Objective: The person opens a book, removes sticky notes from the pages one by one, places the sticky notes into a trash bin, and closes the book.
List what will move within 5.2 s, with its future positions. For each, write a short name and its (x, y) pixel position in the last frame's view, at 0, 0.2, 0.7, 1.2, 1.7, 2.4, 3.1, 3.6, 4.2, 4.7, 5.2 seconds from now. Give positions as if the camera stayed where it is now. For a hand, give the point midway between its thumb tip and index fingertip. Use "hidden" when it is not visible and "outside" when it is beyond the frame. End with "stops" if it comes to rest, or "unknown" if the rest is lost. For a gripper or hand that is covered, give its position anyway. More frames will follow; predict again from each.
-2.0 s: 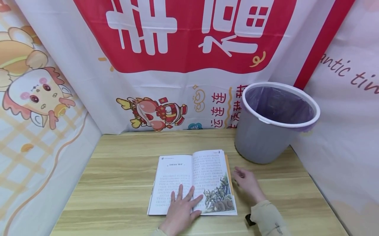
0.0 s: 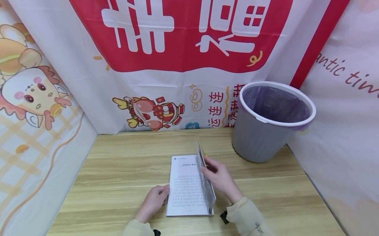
illustrated paperback book: (191, 184) (190, 182) (188, 185) (189, 185) (189, 185) (190, 185) (190, 185) (189, 185) (201, 173) (239, 168) (234, 169)
left hand: (168, 188) (167, 190) (166, 188) (169, 189) (169, 189) (169, 189) (169, 189) (168, 189) (171, 185) (168, 177) (167, 179)
right hand: (199, 161) (190, 162) (177, 181) (179, 188) (179, 188) (207, 172) (204, 184) (200, 180) (206, 163) (236, 155) (226, 160)

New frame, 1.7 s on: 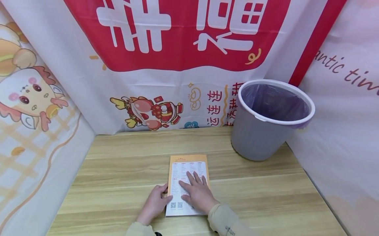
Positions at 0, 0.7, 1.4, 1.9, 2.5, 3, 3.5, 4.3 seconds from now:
illustrated paperback book: (188, 185) (189, 185) (190, 185) (189, 185) (200, 173) (238, 167) (233, 168) (206, 174)
left hand: (168, 189) (168, 189) (168, 189) (167, 189) (170, 185) (167, 177) (166, 179) (159, 180)
right hand: (178, 188) (206, 172) (203, 183) (199, 179) (204, 162) (235, 154) (225, 159) (186, 176)

